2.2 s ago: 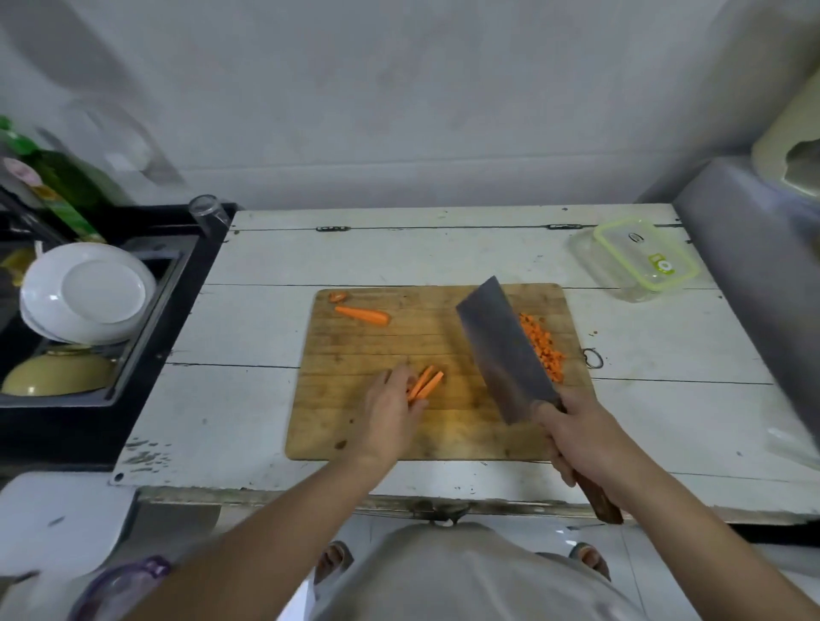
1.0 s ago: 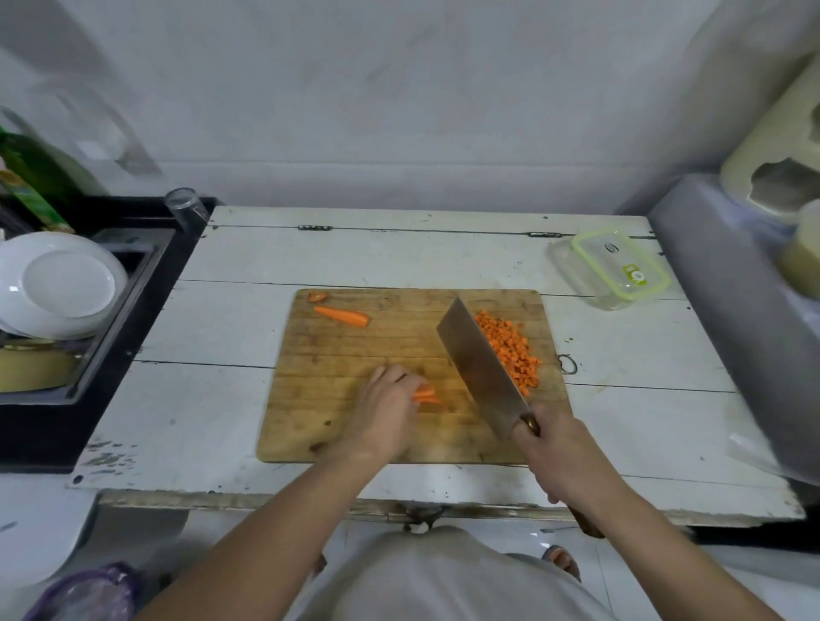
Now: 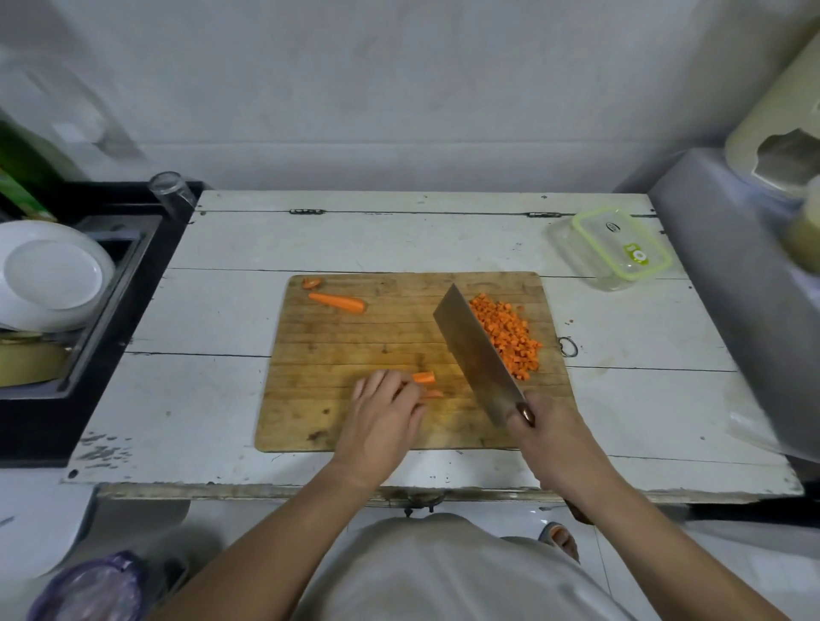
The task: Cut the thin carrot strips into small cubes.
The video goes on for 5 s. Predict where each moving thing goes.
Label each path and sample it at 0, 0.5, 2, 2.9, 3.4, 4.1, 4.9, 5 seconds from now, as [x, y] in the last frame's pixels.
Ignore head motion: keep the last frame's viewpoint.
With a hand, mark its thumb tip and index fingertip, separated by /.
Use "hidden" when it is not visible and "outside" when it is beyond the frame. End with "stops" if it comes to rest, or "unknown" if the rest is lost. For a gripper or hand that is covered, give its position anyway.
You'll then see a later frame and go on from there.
steel cleaver: [479, 359] [478, 365] [433, 359] [455, 344] [422, 346] [424, 354] [441, 341] [450, 351]
left hand: [423, 406]/[423, 393] [419, 387]/[417, 360] [415, 390]/[420, 383] [416, 392]/[417, 387] [412, 390]/[415, 388] stops
right hand: [509, 405]/[510, 424] [510, 410]/[516, 434] [476, 412]/[477, 427] [486, 395]/[488, 401] [463, 393]/[466, 404] [460, 400]/[467, 417] [470, 392]/[474, 402] [482, 403]/[486, 417]

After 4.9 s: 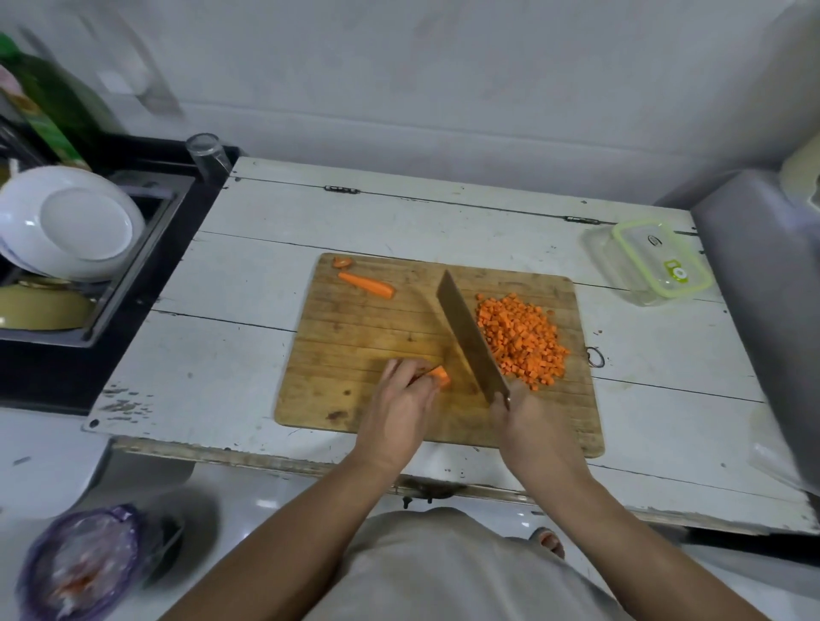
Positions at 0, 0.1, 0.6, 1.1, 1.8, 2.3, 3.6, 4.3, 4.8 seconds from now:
steel cleaver: [473, 337] [481, 348] [456, 344] [447, 367] [434, 358] [450, 385] [441, 388] [435, 388] [437, 383]
bunch of thin carrot strips: [437, 376] [438, 375] [437, 377] [436, 377] [430, 379] [425, 380] [418, 385] stops
left hand: [432, 387]/[441, 379] [432, 387]/[439, 382] [429, 389]/[438, 382] [424, 390]/[433, 386] [415, 393]/[430, 380] [407, 400]/[425, 387] [396, 406]/[418, 385] [401, 397]/[415, 389] [404, 400]/[415, 388]
right hand: [497, 391]/[499, 401] [509, 404]/[511, 418] [486, 395]/[487, 404] [485, 418]/[488, 434] [477, 406]/[482, 423] [492, 440]/[502, 460] [483, 444]/[495, 462] [479, 443]/[484, 458] [479, 440]/[493, 459]

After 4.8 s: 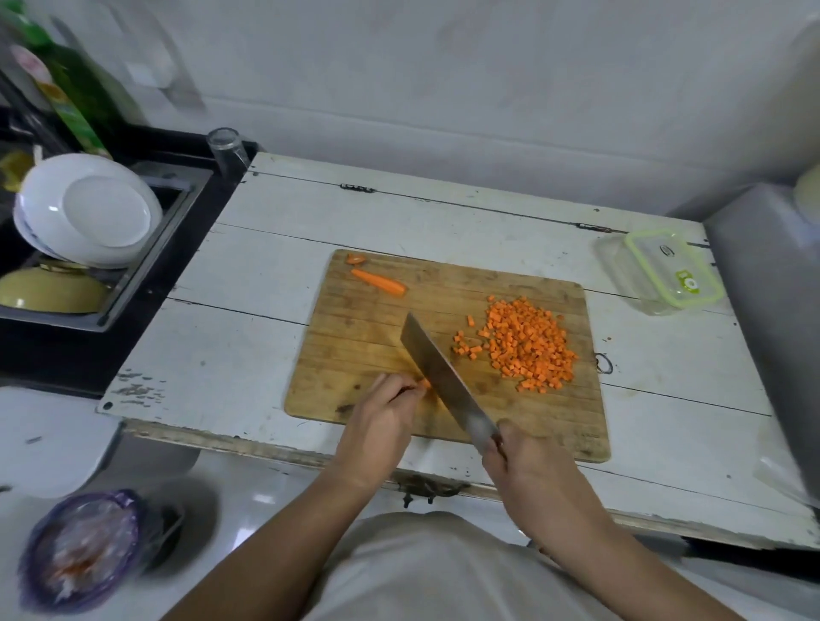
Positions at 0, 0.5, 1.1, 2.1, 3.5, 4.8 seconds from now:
steel cleaver: [447, 380] [451, 360] [458, 365] [454, 378] [447, 362] [497, 336]
long tapered carrot piece: [379, 282] [379, 282] [379, 282] [379, 282] [379, 282] [422, 347]
left hand: [413, 397]/[424, 386] [408, 401]/[414, 388] [417, 386]/[409, 375] [416, 383]/[418, 389] [401, 380]/[409, 384] [433, 355]/[414, 347]
right hand: [487, 438]/[501, 458] [486, 412]/[487, 424] [491, 417]/[497, 434] [485, 431]/[494, 449] [479, 414]/[486, 431] [520, 384]/[520, 394]

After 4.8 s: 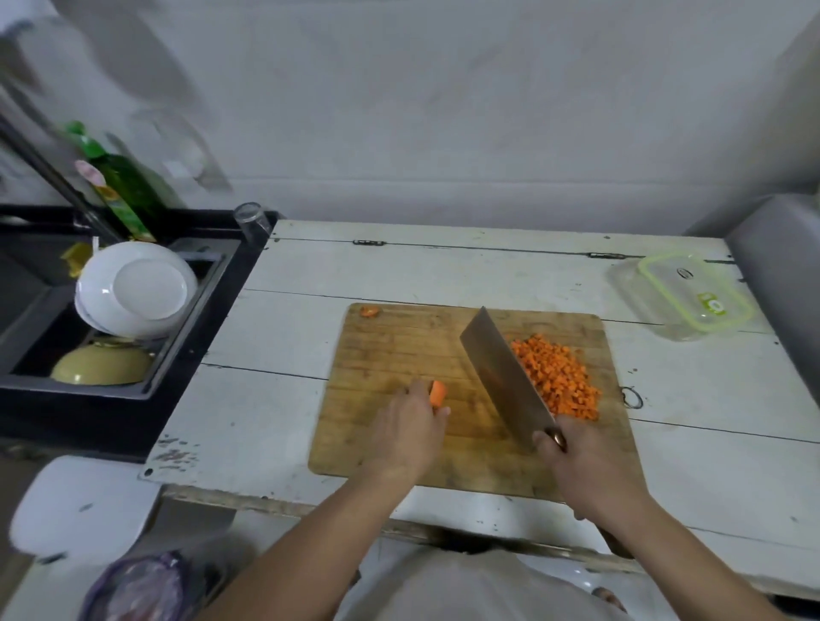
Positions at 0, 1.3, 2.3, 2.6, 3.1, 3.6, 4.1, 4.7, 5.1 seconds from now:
steel cleaver: [509, 380] [487, 419] [480, 395] [479, 416] [485, 426] [481, 424] [488, 416] [532, 401] [561, 406]
long tapered carrot piece: [436, 396] [468, 428] [468, 428] [466, 430] [465, 427] [461, 427] [470, 432] [491, 435] [491, 435]
left hand: [448, 403]/[429, 396] [462, 418]/[458, 420] [458, 418]/[461, 421] [458, 418]/[461, 424] [454, 419]/[458, 422] [452, 422]/[457, 421] [453, 419]/[463, 429] [466, 380]/[491, 382] [529, 365]/[554, 363]
right hand: [537, 430]/[539, 440] [528, 469]/[544, 488] [521, 447]/[528, 458] [520, 466]/[534, 483] [528, 480]/[538, 498] [522, 474]/[530, 488] [527, 463]/[535, 481] [620, 477]/[620, 449] [643, 483]/[631, 447]

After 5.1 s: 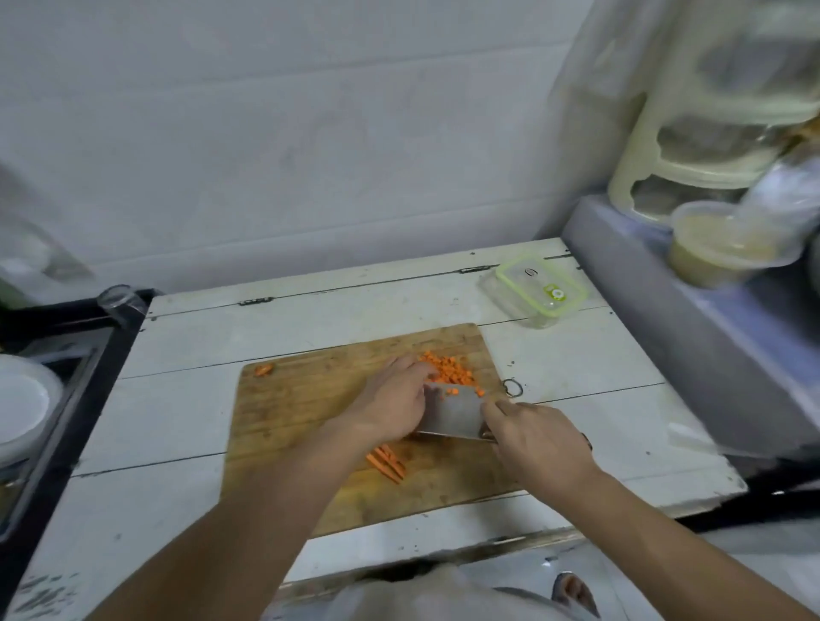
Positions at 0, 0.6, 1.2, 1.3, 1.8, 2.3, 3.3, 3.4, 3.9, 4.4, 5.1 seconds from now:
steel cleaver: [448, 412] [424, 421] [428, 417] [431, 418] [438, 415] [439, 384] [392, 441] [417, 421] [399, 410] [383, 404] [390, 410]
long tapered carrot piece: [386, 461] [386, 461] [386, 461] [386, 461] [386, 461] [380, 459] [309, 463] [337, 465] [368, 459] stops
left hand: [414, 383]/[437, 375] [419, 393]/[450, 380] [375, 372]/[407, 362] [354, 361]/[386, 347] [377, 365]/[401, 349] [376, 447]/[388, 425] [308, 472]/[313, 447] [337, 471]/[339, 450] [378, 464]/[374, 446] stops
right hand: [527, 461]/[508, 432] [496, 451]/[475, 423] [519, 475]/[504, 455] [516, 474]/[507, 457] [506, 456]/[501, 445] [475, 443]/[490, 461] [430, 482]/[439, 497] [453, 466]/[459, 474] [441, 454]/[444, 464] [433, 445]/[429, 453] [439, 459]/[439, 468]

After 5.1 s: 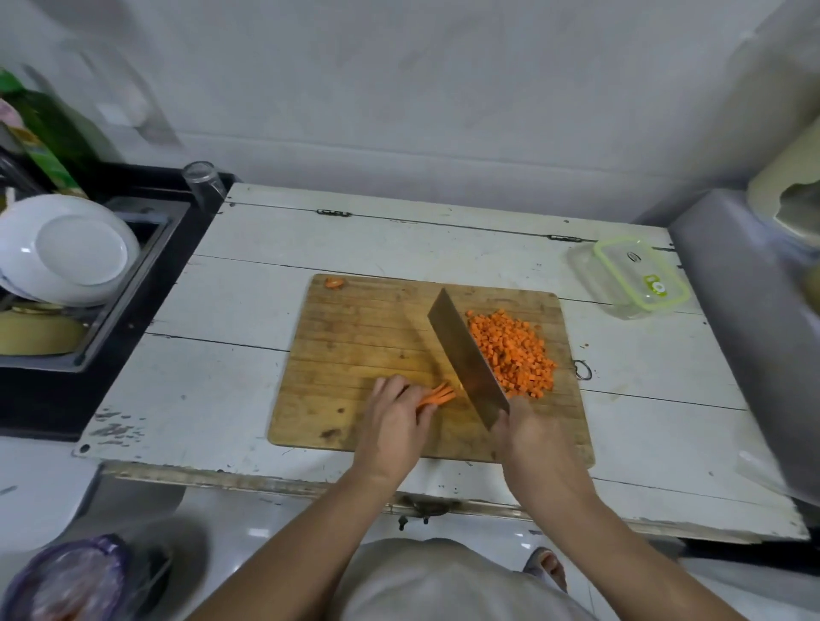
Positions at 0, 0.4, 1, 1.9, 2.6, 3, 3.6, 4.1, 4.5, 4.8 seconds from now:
steel cleaver: [468, 357] [447, 350] [448, 351] [435, 382] [423, 353] [428, 391] [432, 397] [435, 373] [429, 393] [417, 367]
long tapered carrot piece: [436, 396] [432, 400] [427, 401] [419, 405] [422, 405] [414, 405] stops
left hand: [430, 404]/[429, 391] [428, 405]/[429, 392] [424, 409]/[426, 393] [419, 409]/[418, 396] [418, 411]/[421, 405] [410, 415]/[415, 408] [408, 415]/[413, 410] [420, 406]/[422, 402] [404, 399]/[412, 408] [405, 402]/[411, 406]
right hand: [508, 418]/[507, 426] [490, 410]/[483, 408] [487, 406]/[483, 412] [495, 453]/[478, 446] [467, 404]/[462, 410] [491, 477]/[474, 466] [487, 460]/[481, 467] [474, 418]/[477, 425] [490, 484]/[488, 475] [457, 406]/[460, 414]

